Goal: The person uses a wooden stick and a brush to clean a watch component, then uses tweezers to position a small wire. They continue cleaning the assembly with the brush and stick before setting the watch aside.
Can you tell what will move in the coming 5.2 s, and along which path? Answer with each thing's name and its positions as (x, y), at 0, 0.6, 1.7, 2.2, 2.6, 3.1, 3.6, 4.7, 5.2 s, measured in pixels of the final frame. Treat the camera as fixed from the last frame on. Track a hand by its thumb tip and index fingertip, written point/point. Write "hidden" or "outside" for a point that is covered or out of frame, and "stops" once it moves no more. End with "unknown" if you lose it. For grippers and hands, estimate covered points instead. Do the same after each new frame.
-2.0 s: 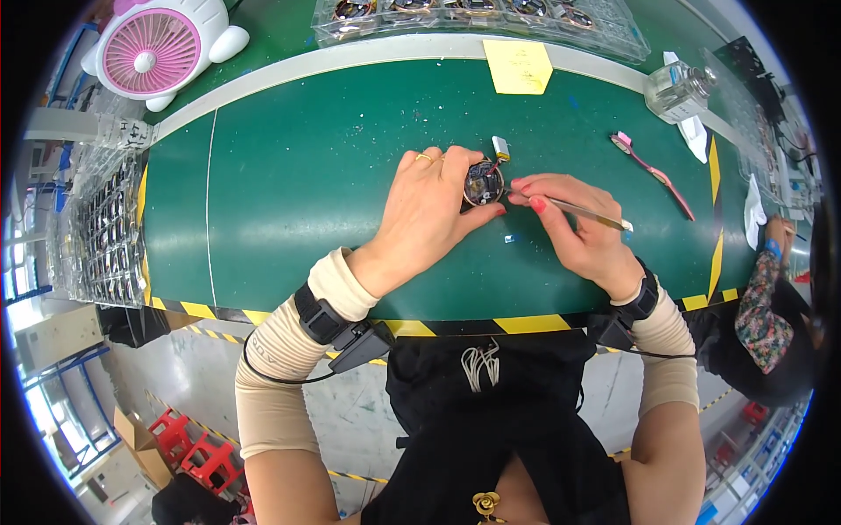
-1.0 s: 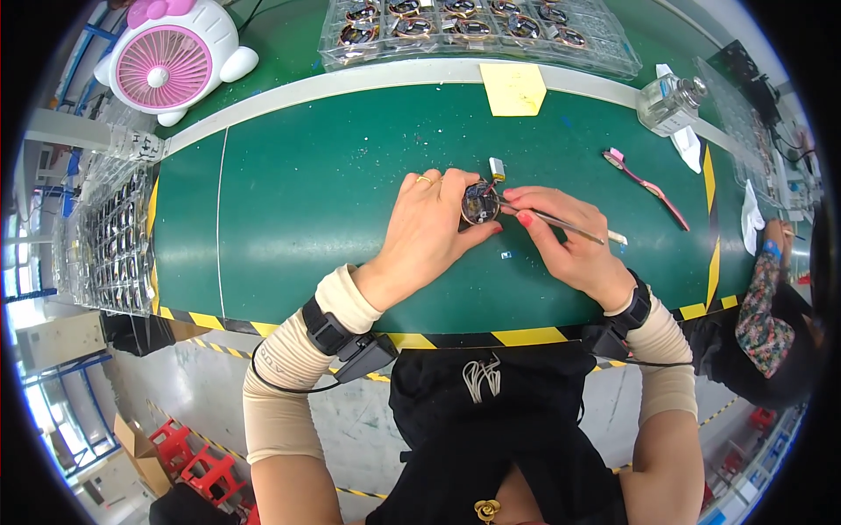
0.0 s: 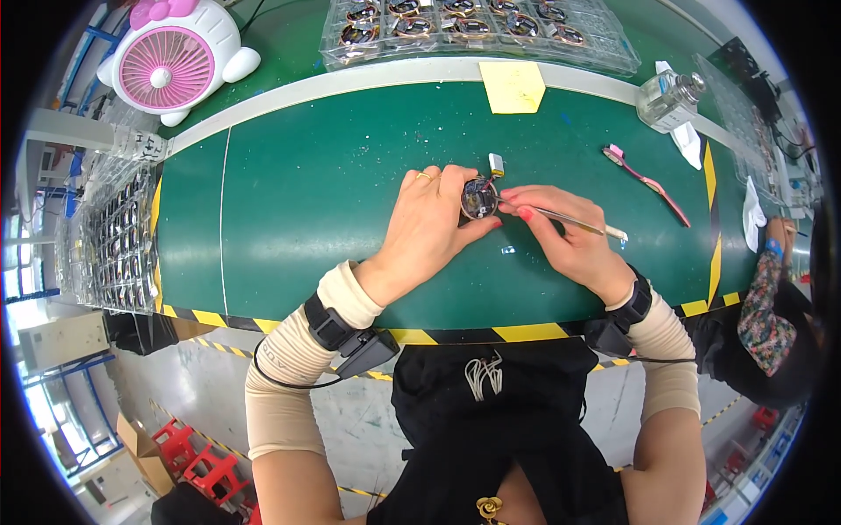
metal tweezers: (553, 215) (554, 215) (557, 213) (554, 212) (556, 211) (557, 210) (560, 209) (600, 168) (600, 168)
right hand: (529, 212)/(515, 205) (523, 213)/(510, 208) (525, 207)/(512, 201) (524, 208)/(511, 202) (525, 207)/(513, 200) (526, 206)/(512, 200) (529, 207)/(515, 203) (735, 231)/(742, 211) unknown

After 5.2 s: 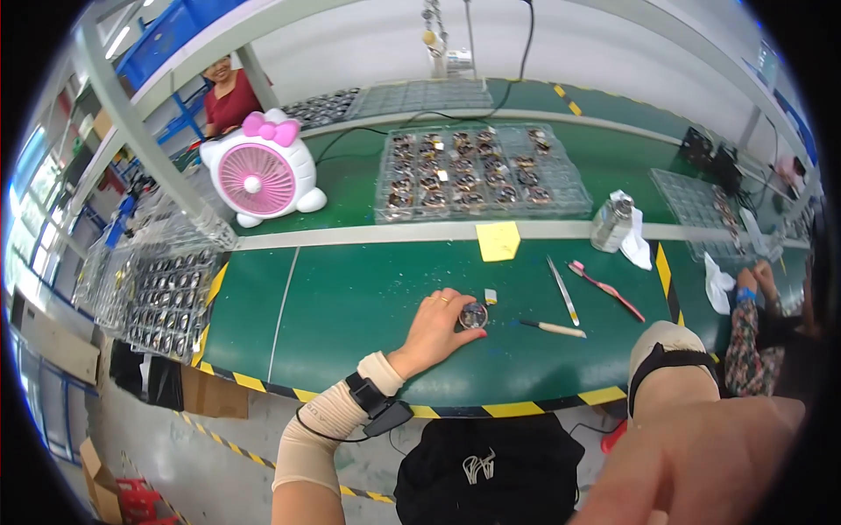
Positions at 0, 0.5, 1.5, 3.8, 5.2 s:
pink toothbrush: (607, 289) (607, 289) (607, 289) (581, 270) (534, 299)

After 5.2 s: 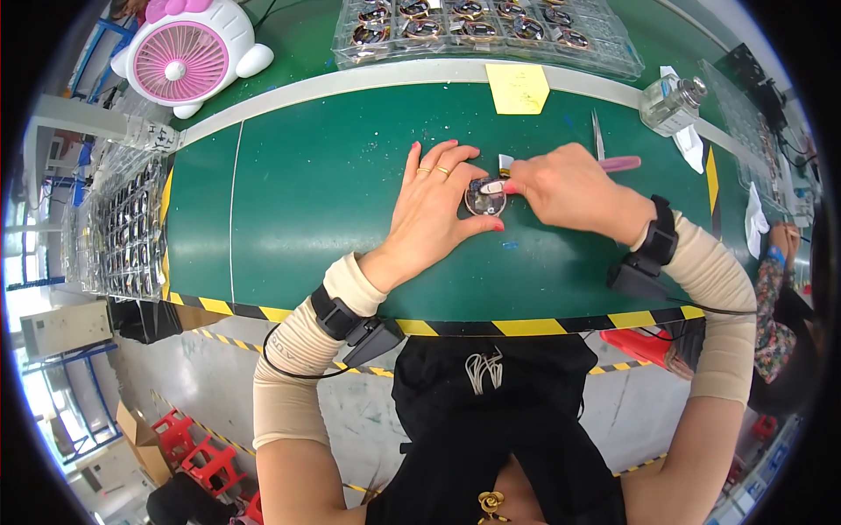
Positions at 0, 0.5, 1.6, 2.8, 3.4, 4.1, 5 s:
round watch assembly with attached battery: (485, 198) hidden (488, 194) (472, 182) (422, 164) (345, 149) hidden
pink toothbrush: (565, 175) (564, 188) (568, 183) (625, 190) (621, 199) (618, 197) (604, 192)
right hand: (517, 208)/(526, 207) (514, 193)/(527, 196) (520, 197)/(527, 197) (611, 169)/(602, 175) (595, 183)/(594, 184) stops

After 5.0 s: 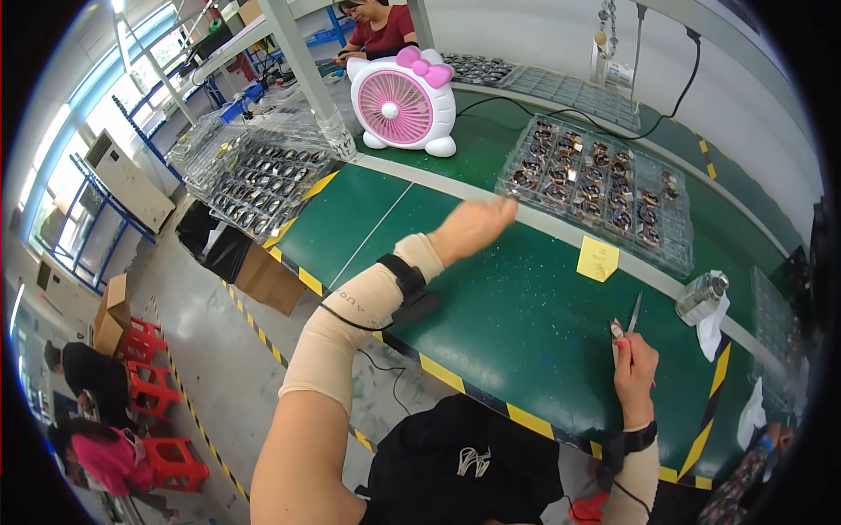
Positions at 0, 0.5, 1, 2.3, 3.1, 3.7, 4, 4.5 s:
pink toothbrush: (626, 349) (629, 345) (635, 331) (610, 324) (596, 322) (621, 308) (604, 330) (601, 327)
left hand: (501, 222)/(502, 212) (510, 239)/(511, 231) (509, 244)/(508, 235) (538, 337)/(560, 296) (543, 322)/(562, 292) (552, 332)/(561, 307) stops
right hand: (619, 337)/(618, 342) (627, 338)/(623, 342) (632, 332)/(626, 335) (570, 321)/(584, 321) (566, 320)/(575, 298) (586, 294)/(594, 288) (571, 326)/(577, 324) (570, 323)/(571, 329)

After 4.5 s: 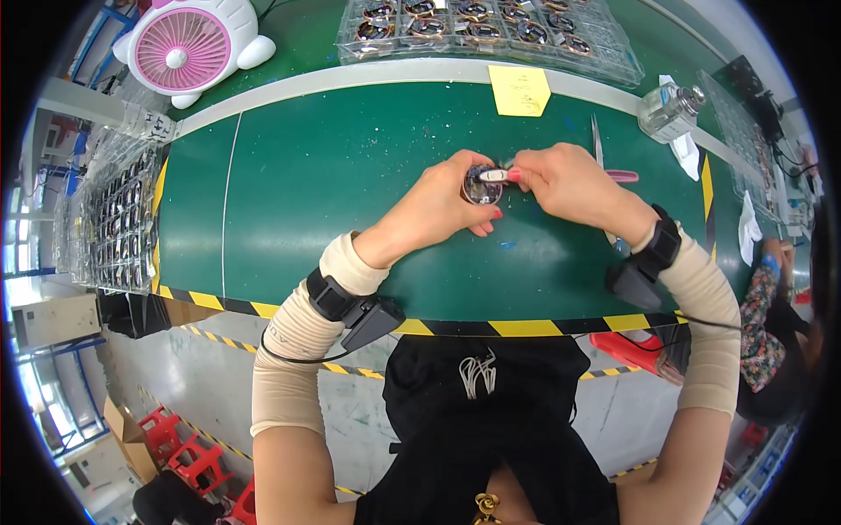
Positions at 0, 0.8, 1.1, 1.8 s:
round watch assembly with attached battery: (482, 185) (486, 190) (484, 186) (428, 193)
pink toothbrush: (560, 176) (564, 195) (559, 173) (592, 158)
left hand: (496, 210)/(490, 173) (496, 214)/(496, 176) (497, 212)/(497, 172) (444, 157)/(441, 189)
right hand: (517, 185)/(521, 190) (522, 186)/(532, 201) (521, 187)/(537, 199) (548, 153)/(543, 138)

